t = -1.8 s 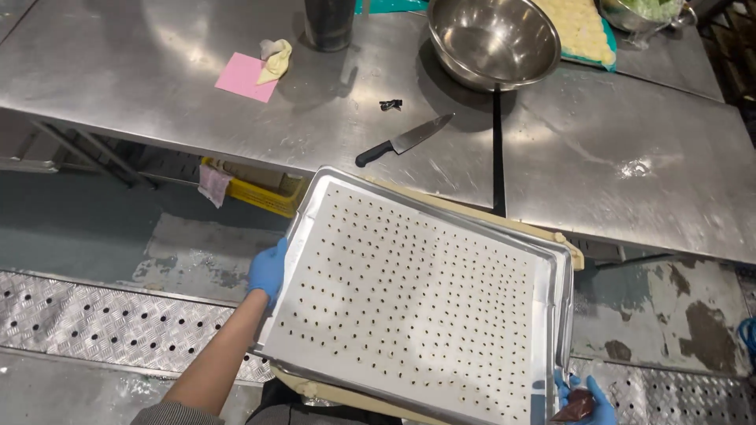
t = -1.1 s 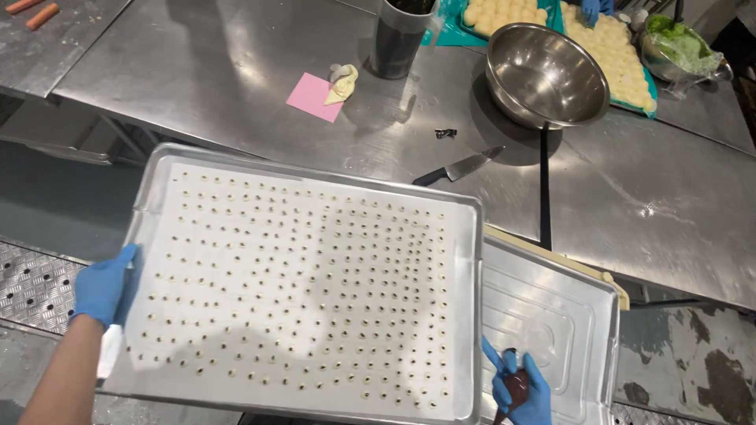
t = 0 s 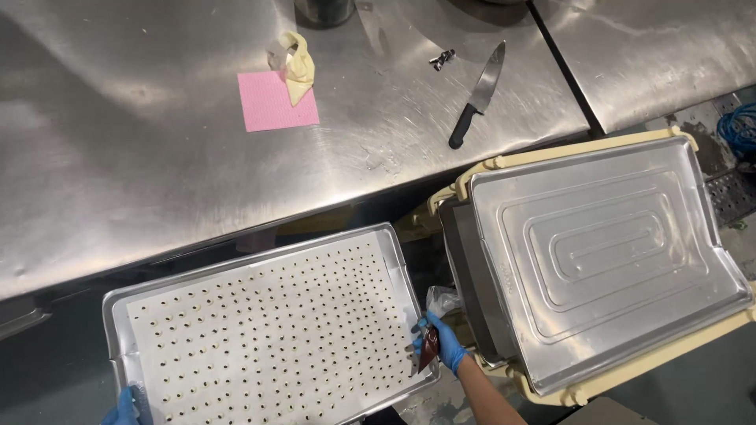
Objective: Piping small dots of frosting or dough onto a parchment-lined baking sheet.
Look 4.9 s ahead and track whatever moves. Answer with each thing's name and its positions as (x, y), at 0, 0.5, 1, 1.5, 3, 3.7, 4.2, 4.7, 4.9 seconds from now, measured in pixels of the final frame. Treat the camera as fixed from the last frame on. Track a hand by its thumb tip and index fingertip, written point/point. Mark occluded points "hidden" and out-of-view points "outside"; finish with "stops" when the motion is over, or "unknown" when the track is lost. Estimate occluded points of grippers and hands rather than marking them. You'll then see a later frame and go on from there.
metal baking tray with piped dots on parchment: (269, 333) (278, 325) (281, 336) (320, 325) hidden hidden hidden hidden hidden
brown chocolate piping bag: (430, 345) (413, 337) (425, 339) (433, 332) hidden outside outside (710, 364) (705, 350)
blank white parchment sheet: (482, 277) (482, 277) (482, 277) (482, 277) hidden (454, 271) (588, 368) (579, 252) (556, 247)
right hand: (429, 312)/(420, 323) (412, 311)/(408, 321) (426, 317)/(420, 327) (443, 309)/(435, 319) unknown

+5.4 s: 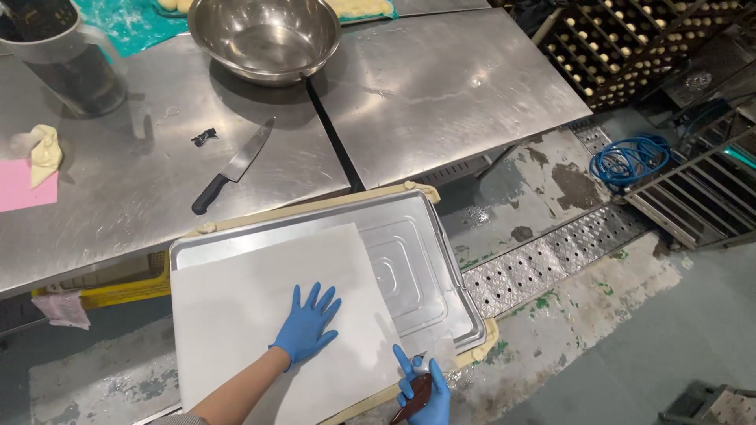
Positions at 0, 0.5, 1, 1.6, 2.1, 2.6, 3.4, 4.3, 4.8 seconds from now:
brown chocolate piping bag: (417, 394) (446, 386) (404, 343) (32, 195) (85, 188) (36, 188) (39, 163) stops
cream-colored piping bag: (44, 153) (44, 153) (44, 153) (44, 153) (44, 153) (44, 153) (54, 160) (63, 295) outside
blank white parchment sheet: (281, 325) (310, 302) (318, 300) (289, 287) stops
left hand: (338, 329)/(341, 298) (373, 299)/(373, 267) (327, 315)/(322, 281) (166, 353)/(166, 327) (36, 380)/(17, 368) (23, 269)/(20, 261) (74, 250)/(63, 237) (188, 299)/(197, 295) outside
right hand: (432, 363)/(416, 364) (460, 358)/(444, 360) (434, 312)/(418, 317) (178, 190)/(167, 194) (157, 190)/(154, 201) (122, 208)/(138, 210) (114, 171)/(99, 177) (164, 303)/(163, 269) unknown

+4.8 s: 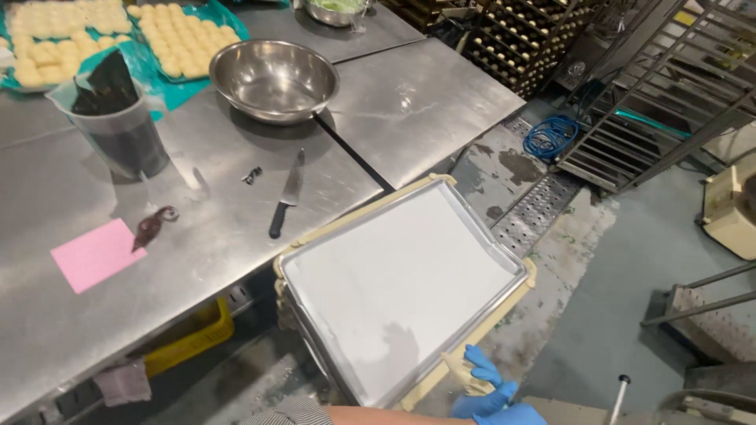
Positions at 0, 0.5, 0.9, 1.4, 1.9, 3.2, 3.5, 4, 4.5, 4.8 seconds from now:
cream-colored piping bag: (470, 378) (526, 351) (467, 303) (466, 279) (524, 221) (438, 163) (432, 171) (431, 171) (430, 171) (440, 170)
left hand: outside/(519, 416) (575, 393)/(593, 371) (416, 308)/(413, 295) (428, 246)/(433, 253) (503, 237)/(501, 222) (423, 271)/(399, 251) stops

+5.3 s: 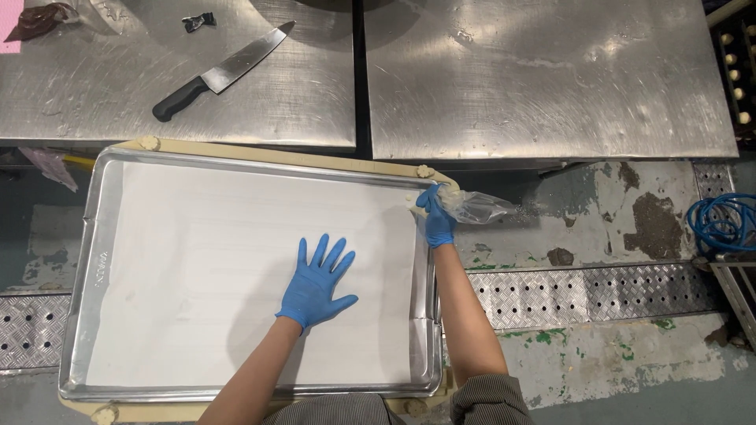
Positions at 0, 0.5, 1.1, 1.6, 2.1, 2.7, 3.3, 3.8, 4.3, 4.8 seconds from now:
cream-colored piping bag: (446, 202) (454, 211) (448, 214) (452, 224) (448, 226) (451, 236) (447, 238) (448, 251) (447, 251) (448, 262)
right hand: (434, 187)/(426, 198) (446, 192)/(436, 199) (432, 203)/(429, 213) (439, 211)/(437, 227) (432, 212)/(429, 224) (436, 224)/(435, 243) (431, 228)/(431, 243) (432, 239)/(431, 257) (429, 240)/(428, 254) (430, 253)/(428, 269)

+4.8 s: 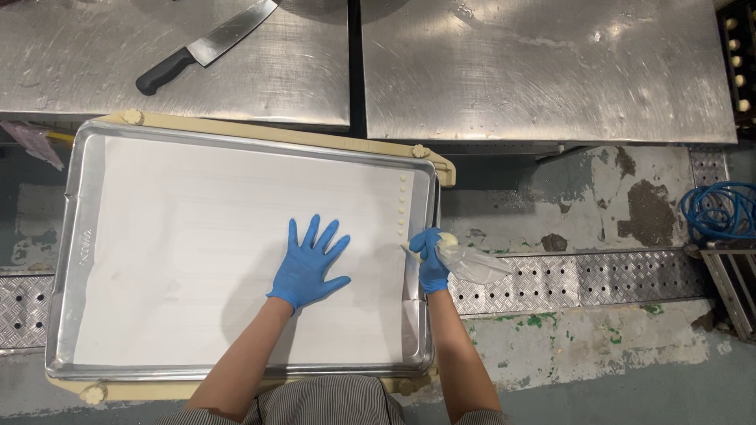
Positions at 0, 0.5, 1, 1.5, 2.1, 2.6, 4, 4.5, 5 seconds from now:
cream-colored piping bag: (444, 244) (444, 243) (443, 255) (440, 256) (440, 267) (438, 266) (443, 286) (440, 285) (444, 298)
right hand: (427, 234)/(424, 251) (425, 234)/(426, 255) (429, 244)/(427, 265) (421, 243)/(418, 261) (437, 260)/(428, 270) (442, 271)/(431, 284) (434, 275)/(427, 296) (422, 276)/(418, 291) (435, 288)/(429, 306)

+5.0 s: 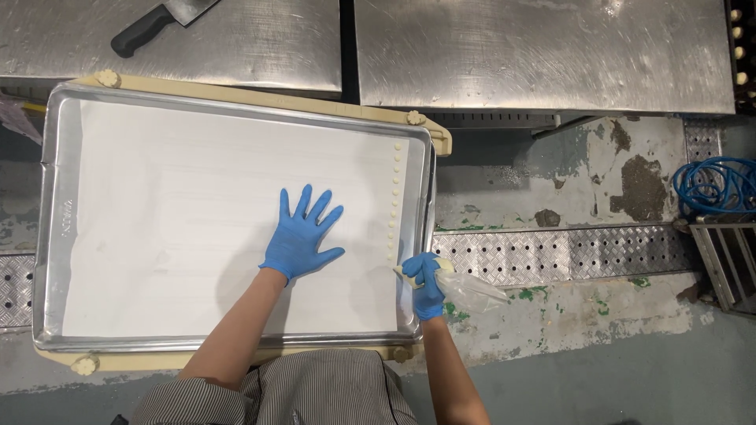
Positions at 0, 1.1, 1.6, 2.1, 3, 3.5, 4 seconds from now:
cream-colored piping bag: (438, 269) (436, 280) (433, 281) (438, 293) (440, 302) (434, 303) (463, 262)
right hand: (429, 259)/(423, 278) (427, 273)/(420, 293) (427, 274)/(417, 291) (425, 282)/(416, 298) (430, 292)/(422, 312) (415, 295)/(412, 312) (497, 244)/(485, 244)

